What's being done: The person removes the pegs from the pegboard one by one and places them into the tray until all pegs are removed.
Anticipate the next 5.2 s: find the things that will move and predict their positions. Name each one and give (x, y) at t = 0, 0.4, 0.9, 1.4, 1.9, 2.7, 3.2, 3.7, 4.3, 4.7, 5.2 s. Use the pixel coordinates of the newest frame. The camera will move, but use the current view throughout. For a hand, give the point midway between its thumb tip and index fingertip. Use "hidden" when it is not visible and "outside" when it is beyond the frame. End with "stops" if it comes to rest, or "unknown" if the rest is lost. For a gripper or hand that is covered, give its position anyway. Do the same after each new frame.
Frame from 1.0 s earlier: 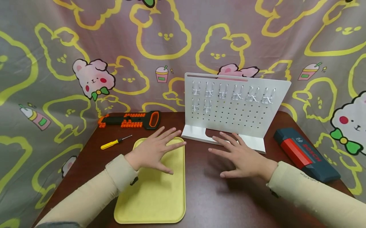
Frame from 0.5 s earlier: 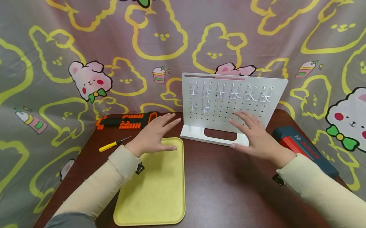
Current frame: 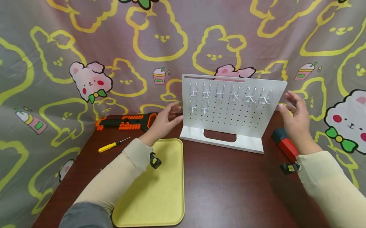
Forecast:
white pegboard hook: (193, 91) (193, 91) (193, 91) (193, 91) (194, 91) (195, 88) (194, 91) (182, 98) (155, 127) (147, 141) (144, 146)
left hand: (181, 110) (191, 102) (191, 97) (195, 95) (198, 93) (199, 89) (198, 95) (186, 108) (153, 136) (145, 150) (143, 154)
right hand: (284, 98) (283, 101) (274, 109) stops

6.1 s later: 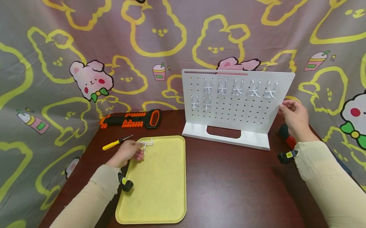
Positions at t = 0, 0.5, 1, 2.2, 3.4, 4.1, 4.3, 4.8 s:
white pegboard hook: (208, 87) (208, 87) (208, 87) (208, 87) (208, 87) (188, 98) (178, 104) (160, 124)
left hand: (143, 146) (169, 120) (193, 107) (211, 92) (214, 91) (193, 107) (182, 114) (163, 133)

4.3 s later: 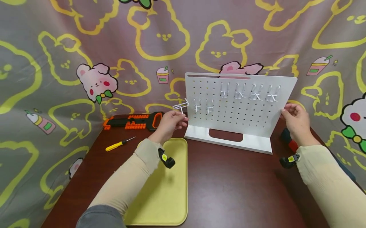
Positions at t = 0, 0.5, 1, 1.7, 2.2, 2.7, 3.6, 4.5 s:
white pegboard hook: (181, 106) (163, 126) (161, 140) (162, 145) stops
left hand: (185, 116) (165, 135) (161, 150) (161, 153) (161, 154) (169, 143) (211, 109) (227, 95)

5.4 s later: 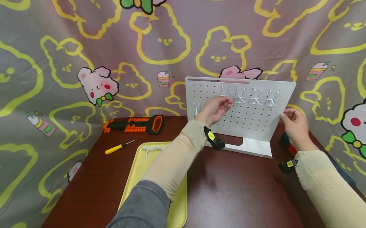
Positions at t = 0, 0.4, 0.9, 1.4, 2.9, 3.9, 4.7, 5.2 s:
white pegboard hook: (224, 94) (224, 94) (213, 95) (179, 104) (176, 150) stops
left hand: (229, 97) (227, 98) (216, 104) (182, 115) (176, 156) (184, 141) (227, 110) (246, 103)

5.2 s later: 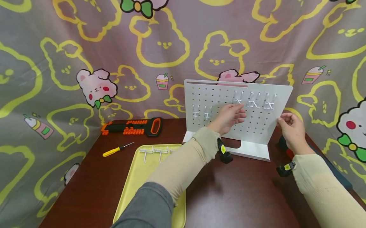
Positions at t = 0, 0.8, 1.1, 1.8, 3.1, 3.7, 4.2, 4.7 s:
white pegboard hook: (238, 99) (238, 99) (238, 99) (216, 100) (147, 140) (142, 153) (142, 157) (143, 158)
left hand: (244, 106) (245, 106) (244, 107) (217, 112) (145, 151) (141, 163) (140, 167) (140, 167)

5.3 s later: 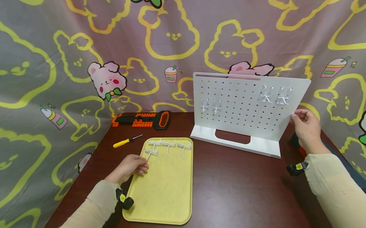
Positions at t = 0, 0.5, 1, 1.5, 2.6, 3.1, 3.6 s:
left hand: (147, 163) (148, 157) (175, 130) (202, 117) (264, 105) (274, 104) (282, 101)

